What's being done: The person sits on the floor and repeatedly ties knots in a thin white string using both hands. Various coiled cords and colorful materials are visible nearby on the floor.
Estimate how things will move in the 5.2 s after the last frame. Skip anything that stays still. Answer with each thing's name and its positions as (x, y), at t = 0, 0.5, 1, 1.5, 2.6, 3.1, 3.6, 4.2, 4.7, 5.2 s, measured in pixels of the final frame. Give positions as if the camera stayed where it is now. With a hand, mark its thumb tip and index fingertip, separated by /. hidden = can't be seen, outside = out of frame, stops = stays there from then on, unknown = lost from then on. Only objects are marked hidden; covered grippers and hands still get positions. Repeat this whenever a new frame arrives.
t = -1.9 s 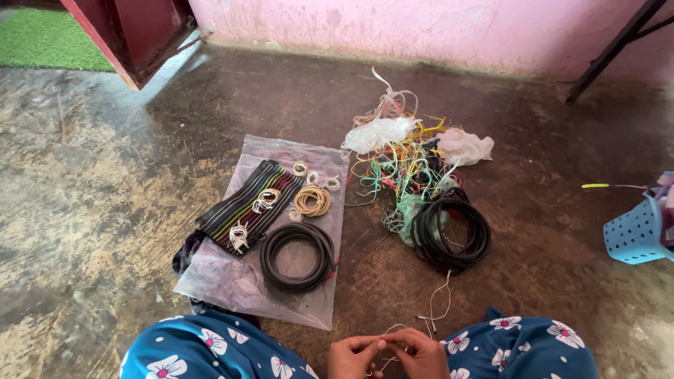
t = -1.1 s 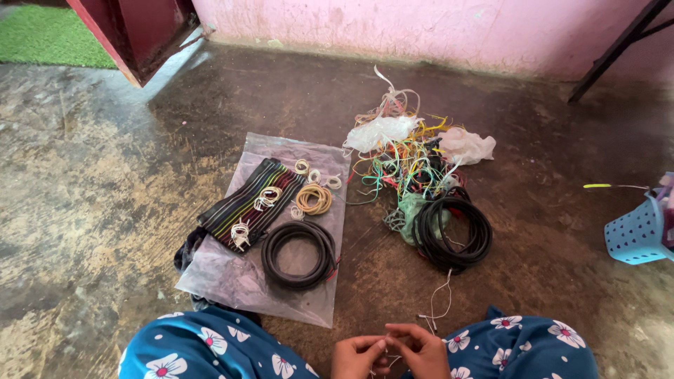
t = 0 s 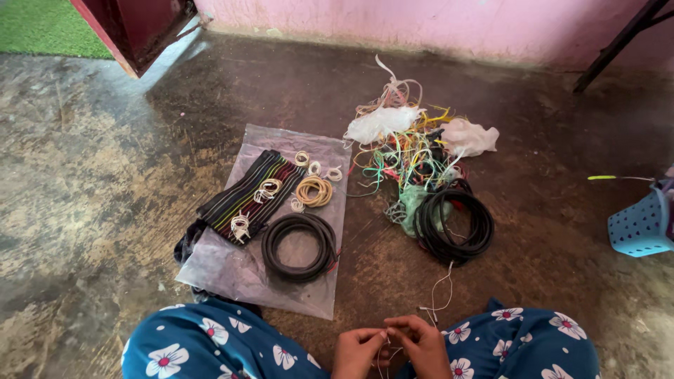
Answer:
thin white string (earphone-like cord): (392, 347) (392, 350) (391, 351) (398, 319) (431, 307) (433, 310) (431, 307) (431, 309) (384, 338) (384, 342)
left hand: (384, 332)/(387, 334) (385, 334)/(384, 332) (381, 335)/(378, 332) (383, 336)/(379, 332) (378, 332)/(374, 331) (381, 337)/(378, 333) (377, 330)/(372, 328) (378, 333)/(374, 333) (372, 323)/(369, 323) (375, 330)/(375, 332)

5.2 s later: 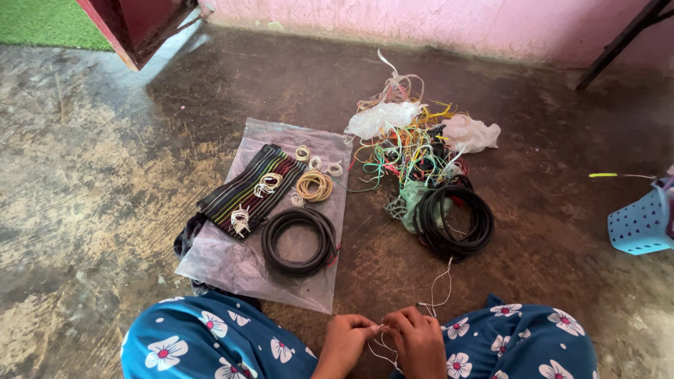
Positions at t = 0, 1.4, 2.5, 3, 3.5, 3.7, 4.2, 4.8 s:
thin white string (earphone-like cord): (383, 341) (385, 345) (383, 344) (391, 355) (381, 343) (382, 342) (386, 346) (390, 338)
right hand: (386, 327)/(387, 317) (388, 326)/(393, 320) (386, 327)/(384, 317) (393, 336)/(392, 340) (383, 329)/(382, 321) (384, 333)/(382, 323) (388, 333)/(391, 328) (398, 328)/(394, 318)

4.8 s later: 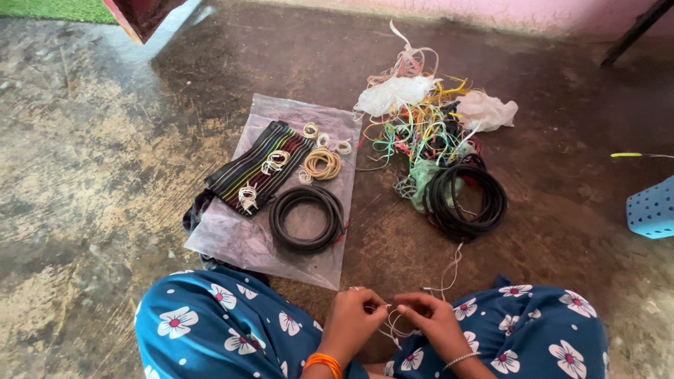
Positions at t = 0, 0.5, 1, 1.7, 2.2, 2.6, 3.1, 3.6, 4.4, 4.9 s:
thin white string (earphone-like cord): (394, 321) (394, 324) (394, 333) (395, 324) (395, 337) (397, 340) (394, 328) stops
left hand: (383, 306)/(381, 303) (385, 314)/(387, 315) (395, 319)/(386, 322) (383, 313)/(387, 317) (386, 326)/(387, 321) (390, 325)/(390, 328) (385, 307)/(382, 306) (389, 321)/(389, 315) (391, 318)/(396, 306) (393, 318)/(396, 298)
right hand: (403, 311)/(398, 302) (397, 314)/(397, 308) (402, 311)/(395, 316) (404, 318)/(398, 311) (399, 322)/(399, 318) (403, 326)/(404, 322) (397, 315)/(400, 302) (401, 319)/(398, 318) (400, 322)/(403, 316) (398, 313)/(403, 313)

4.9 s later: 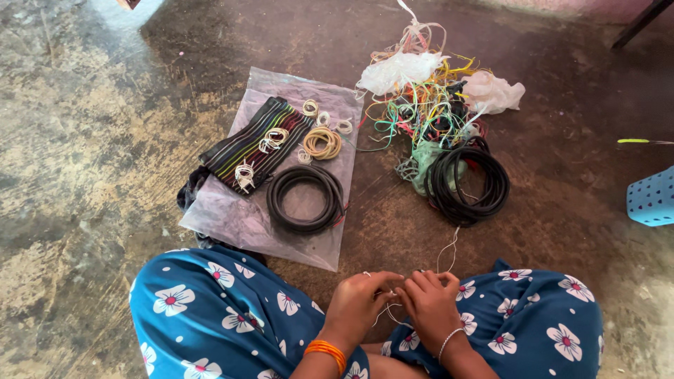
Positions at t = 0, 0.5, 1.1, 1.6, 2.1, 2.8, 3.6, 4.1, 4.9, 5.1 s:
thin white string (earphone-like cord): (393, 308) (396, 307) (395, 298) (381, 279) (377, 280) (379, 273) (368, 312) (377, 293) (374, 269) (376, 275)
left hand: (395, 297)/(399, 277) (398, 297)/(404, 282) (379, 276)/(376, 261) (347, 255)/(345, 246) (330, 252)/(319, 237) outside/(453, 301) outside outside/(509, 377) (345, 267)/(346, 253) (351, 273)/(352, 253)
right hand: (400, 292)/(405, 292) (403, 289)/(402, 301) (418, 271)/(408, 278) (426, 279)/(425, 262) (412, 280)/(420, 278) (409, 272)/(418, 272) (393, 312)/(401, 310) (402, 292)/(409, 290) (436, 274)/(444, 257) (409, 297)/(406, 278)

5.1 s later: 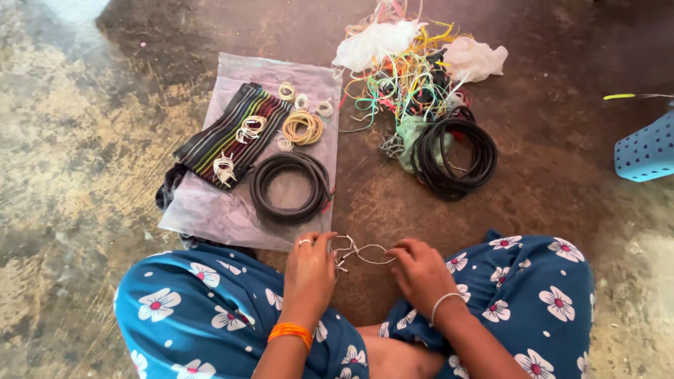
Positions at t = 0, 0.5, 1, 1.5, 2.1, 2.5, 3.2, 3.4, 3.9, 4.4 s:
thin white string (earphone-like cord): (360, 253) (360, 251) (362, 253) (369, 223) (348, 250) (355, 253) (369, 260) (371, 252) (366, 251) (390, 262)
left hand: (334, 254)/(333, 234) (355, 278)/(355, 232) (362, 263)/(358, 258) (355, 262)/(341, 213) (386, 272)/(383, 266) (370, 262)/(368, 266) (379, 266)/(374, 266) (365, 254)/(367, 253) (355, 250)/(355, 249) (382, 276)/(383, 270)
right hand: (395, 271)/(390, 253) (404, 271)/(386, 252) (428, 243)/(426, 230) (437, 234)/(441, 218) (405, 263)/(404, 243) (418, 249)/(414, 233) (418, 259)/(404, 248) (410, 265)/(405, 252) (404, 259)/(390, 259) (420, 240)/(412, 231)

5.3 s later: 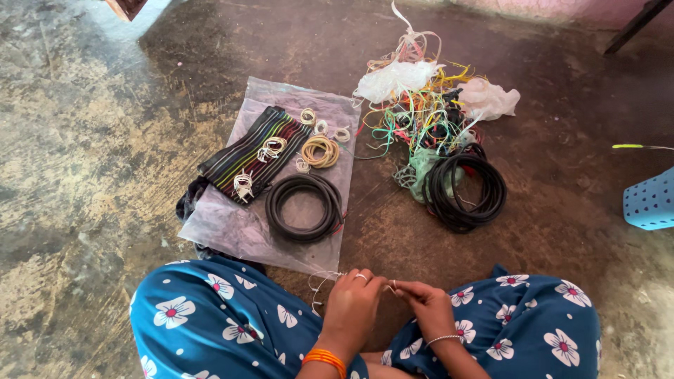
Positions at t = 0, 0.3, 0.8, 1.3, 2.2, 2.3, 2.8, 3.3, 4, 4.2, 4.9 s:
thin white string (earphone-like cord): (388, 286) (379, 285) (379, 288) (378, 287) (387, 297) (393, 297) (399, 297) (394, 286) (380, 291) (380, 290) (391, 289)
left hand: (377, 291)/(384, 284) (373, 282)/(375, 280) (371, 282)/(373, 282) (370, 281)/(372, 281) (395, 301)/(401, 308) (396, 305)/(402, 310) (390, 315)/(391, 314) (393, 303)/(395, 298) (375, 279)/(374, 279) (376, 279)/(374, 280) (382, 287)/(381, 287)
right hand: (398, 294)/(395, 284) (391, 298)/(382, 293) (390, 308)/(383, 296) (388, 307)/(378, 301) (402, 290)/(397, 280) (409, 284)/(404, 272) (423, 276)/(416, 267) (404, 286)/(400, 275) (387, 302)/(382, 297) (384, 301)/(382, 303) (401, 289)/(393, 278)

